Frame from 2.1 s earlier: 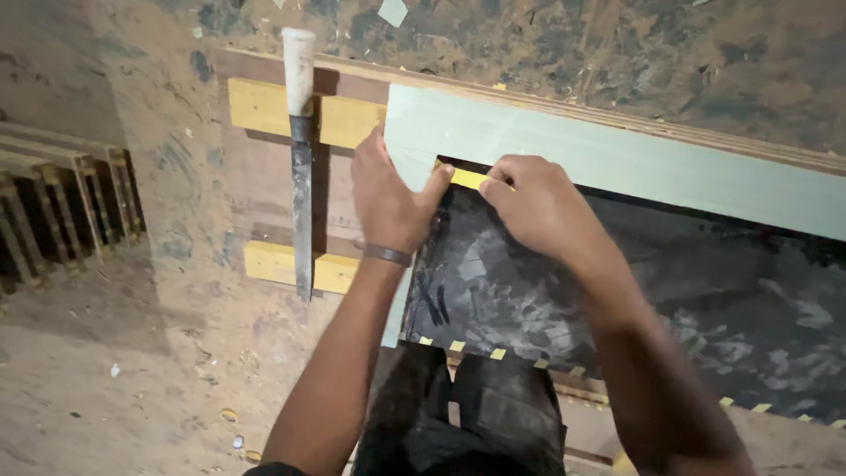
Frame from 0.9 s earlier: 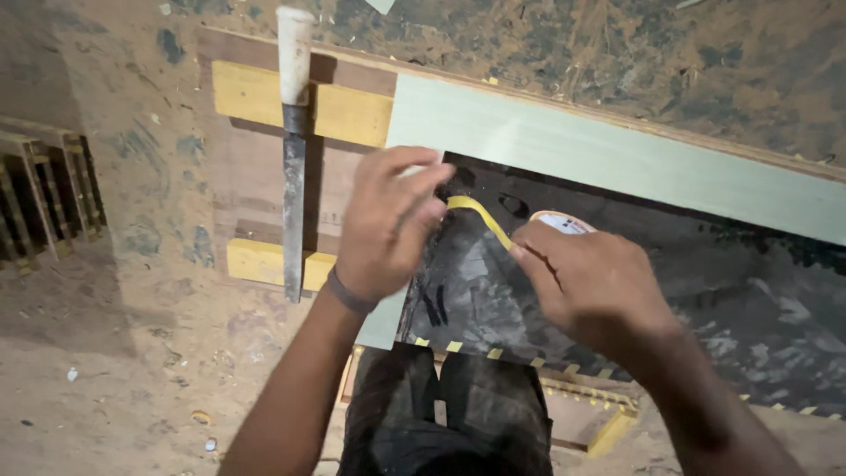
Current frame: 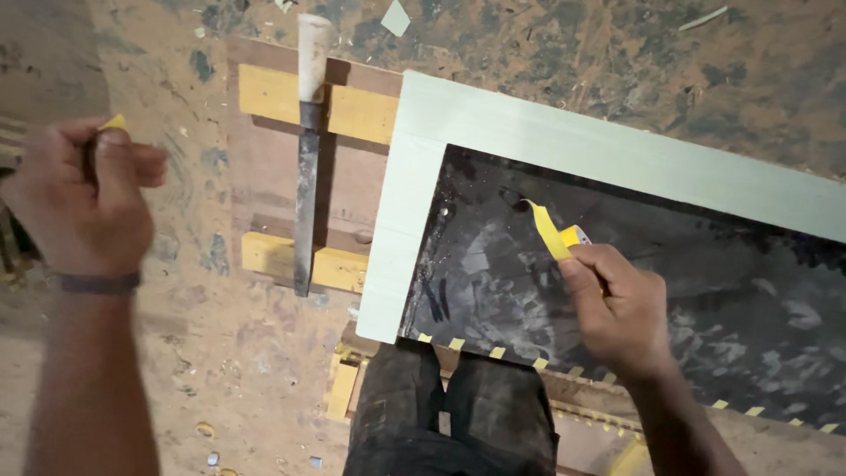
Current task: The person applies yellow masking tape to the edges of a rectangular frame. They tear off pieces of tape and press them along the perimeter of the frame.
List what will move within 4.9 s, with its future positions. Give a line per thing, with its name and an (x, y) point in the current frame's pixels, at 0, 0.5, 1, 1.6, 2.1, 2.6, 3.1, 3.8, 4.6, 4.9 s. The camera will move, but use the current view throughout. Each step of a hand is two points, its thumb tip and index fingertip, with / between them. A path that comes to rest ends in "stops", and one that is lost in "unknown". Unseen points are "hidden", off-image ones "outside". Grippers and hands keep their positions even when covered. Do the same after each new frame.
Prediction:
roll of yellow masking tape: (572, 242) (556, 232) (530, 215) (523, 209) (520, 208) (497, 197) (485, 204) (527, 202) (472, 219) (491, 203)
small scrap of yellow tape: (115, 124) (27, 103) hidden hidden hidden hidden hidden hidden hidden hidden
left hand: (121, 128)/(121, 128) (50, 124)/(29, 141) (19, 124)/(10, 116) (20, 121)/(26, 137) (44, 119)/(38, 128) (122, 121)/(114, 107) (426, 144)/(392, 118) (450, 151)/(406, 119) (366, 134)/(389, 115) (377, 139)/(391, 120)
right hand: (567, 264)/(566, 254) (559, 251)/(561, 243) (534, 233)/(532, 229) (525, 225)/(525, 224) (524, 224)/(522, 221) (494, 208)/(497, 210) (468, 172)/(474, 192) (510, 177)/(519, 181) (455, 244)/(445, 241) (481, 183)/(487, 191)

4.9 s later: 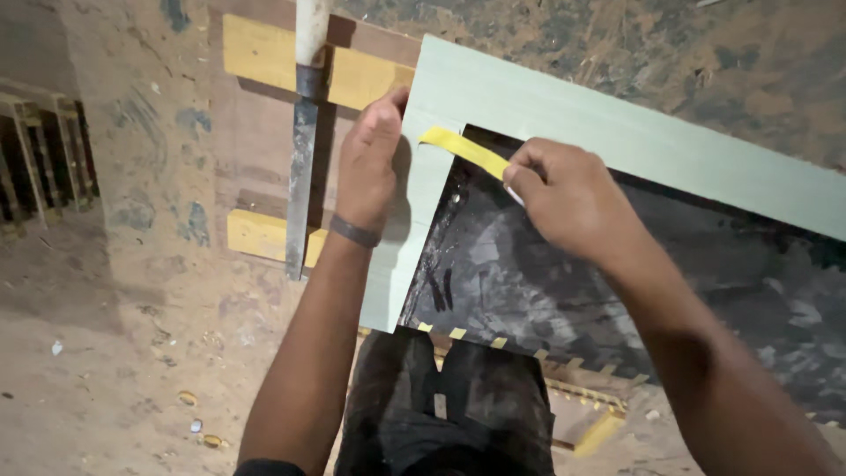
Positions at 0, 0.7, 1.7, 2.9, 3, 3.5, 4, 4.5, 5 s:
roll of yellow masking tape: (516, 190) (554, 211) (577, 315) (533, 258) (528, 253) (510, 297) (500, 286) (537, 306) (436, 302)
left hand: (392, 111)/(405, 89) (463, 136)/(424, 98) (449, 107)/(403, 95) (451, 168)/(408, 135) (458, 170)/(407, 133) (430, 181)/(393, 142) (426, 199)/(390, 175) (419, 198)/(395, 163) (365, 198)/(383, 171)
right hand: (506, 169)/(510, 176) (530, 152)/(534, 156) (579, 331)/(576, 327) (513, 210)/(510, 221) (511, 205)/(508, 219) (512, 262)/(505, 271) (485, 238)/(482, 242) (531, 287)/(521, 291) (463, 285)/(451, 298)

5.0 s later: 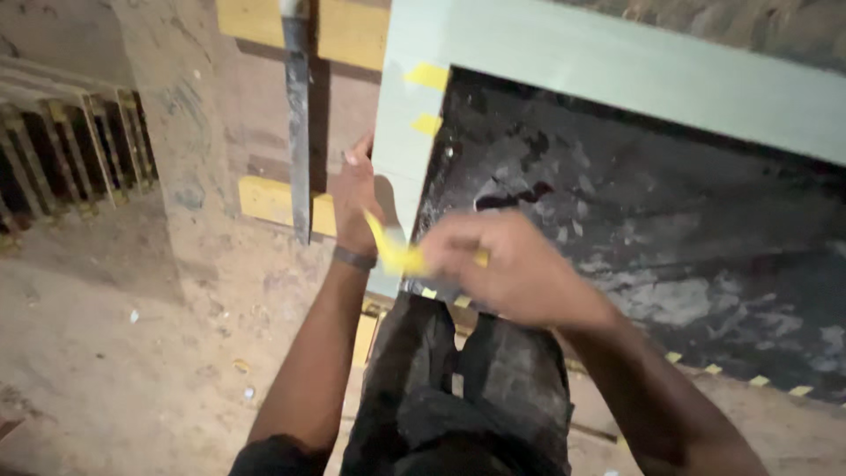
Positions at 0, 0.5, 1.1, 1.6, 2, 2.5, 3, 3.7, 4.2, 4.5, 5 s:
roll of yellow masking tape: (420, 260) (517, 242) (521, 239) (509, 312) (488, 271) (490, 270) (496, 272) (481, 264) (504, 261) (510, 302) (478, 296)
left hand: (355, 158)/(381, 134) (406, 158)/(386, 137) (438, 165)/(379, 127) (428, 164)/(382, 131) (401, 160)/(385, 132) (411, 192)/(379, 153) (426, 202)/(366, 158) (402, 195)/(377, 156) (419, 202)/(363, 165) (426, 193)/(360, 164) (387, 214)/(372, 170)
right hand: (447, 242)/(438, 258) (496, 198)/(498, 213) (499, 188)/(497, 198) (512, 277)/(505, 286) (482, 235)/(480, 250) (471, 229)/(472, 236) (482, 246)/(475, 250) (467, 228)/(468, 245) (475, 212)/(476, 216) (501, 255)/(500, 263) (475, 267)/(475, 275)

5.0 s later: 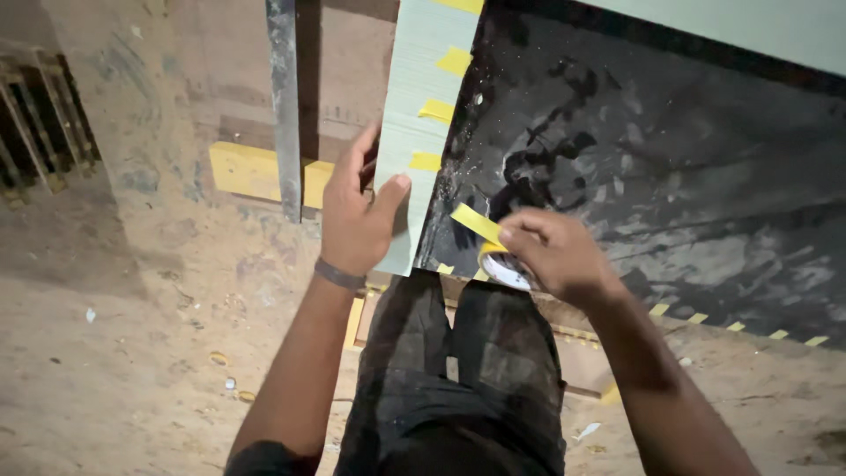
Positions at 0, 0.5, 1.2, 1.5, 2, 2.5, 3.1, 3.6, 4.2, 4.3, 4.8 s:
roll of yellow masking tape: (508, 267) (505, 268) (510, 301) (468, 283) (481, 288) (481, 310) (470, 298) (497, 337) (451, 296) (465, 297) (445, 288)
left hand: (405, 177)/(382, 125) (424, 195)/(377, 149) (423, 189)/(374, 155) (386, 213)/(370, 180) (426, 230)/(356, 192) (412, 228)/(366, 189) (407, 251)/(356, 209) (419, 249)/(358, 212) (395, 263)/(366, 228) (396, 262)/(365, 229) (396, 263)/(358, 233)
right hand: (504, 235)/(501, 244) (488, 224)/(487, 228) (511, 272)/(502, 272) (458, 249)/(453, 254) (471, 247)/(466, 255) (488, 287)/(480, 287) (460, 279)/(458, 277) (503, 312)/(499, 310) (437, 287)/(432, 282) (450, 288)/(444, 282) (451, 288)/(452, 286)

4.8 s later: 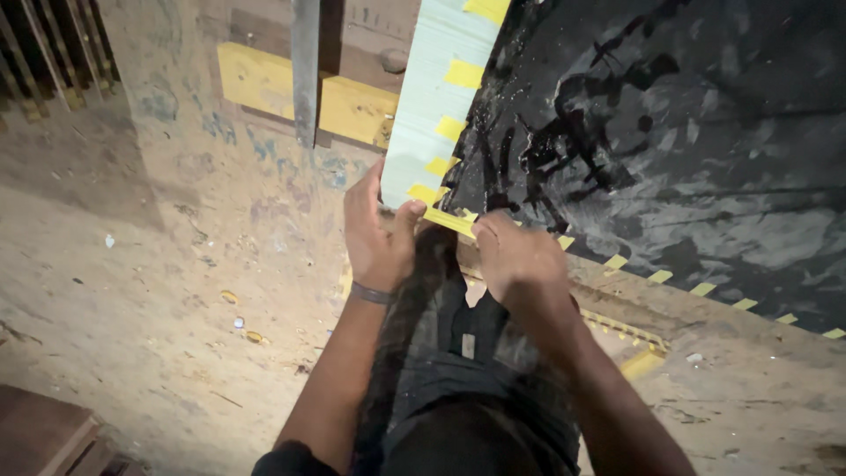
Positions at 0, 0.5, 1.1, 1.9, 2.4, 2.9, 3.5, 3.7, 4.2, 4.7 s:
roll of yellow masking tape: (471, 233) (502, 312) (621, 386) (577, 328) (409, 265) (396, 231) (309, 244) (351, 235) (356, 244) (355, 172)
left hand: (418, 202)/(379, 163) (440, 194)/(372, 168) (481, 116)/(420, 40) (302, 322)/(299, 308) (428, 224)/(462, 125) (425, 206)/(452, 119) (424, 230)/(441, 171) (407, 197)/(448, 102) (403, 198)/(435, 103) (393, 157)/(422, 142)
right hand: (477, 234)/(479, 232) (508, 294)/(508, 303) (625, 379)/(628, 371) (570, 339)/(584, 302) (407, 259)/(422, 242) (400, 225)/(412, 212) (319, 227)/(318, 221) (337, 247)/(362, 226) (376, 229)/(383, 213) (356, 189)/(349, 186)

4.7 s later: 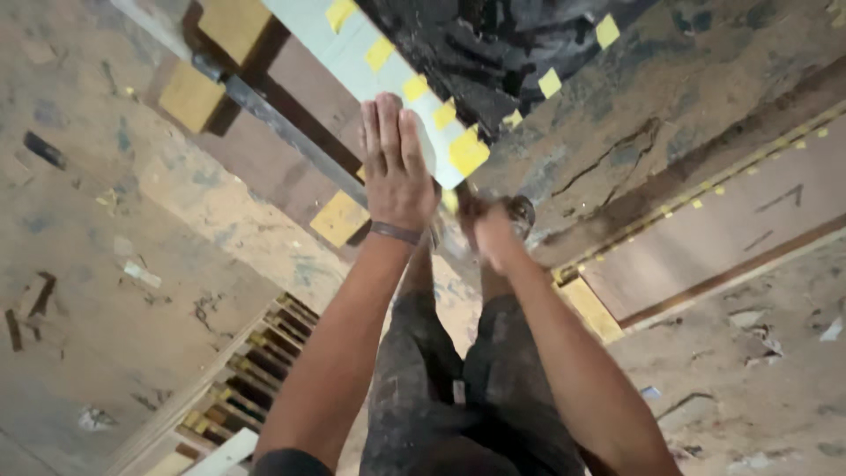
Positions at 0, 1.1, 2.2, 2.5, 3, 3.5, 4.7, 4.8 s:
roll of yellow masking tape: (459, 212) (473, 207) (459, 304) (575, 366) outside outside (340, 397) (319, 397)
left hand: (423, 147)/(403, 103) (451, 163)/(405, 107) (473, 168)/(405, 105) (448, 160)/(406, 109) (436, 164)/(397, 106) (261, 303)/(262, 298) outside outside
right hand: (471, 221)/(466, 224) (472, 192)/(471, 200) (468, 277)/(465, 287) (587, 338)/(580, 346) (578, 459)/(567, 464) outside/(568, 475) (321, 387)/(347, 366) (313, 383)/(329, 367)

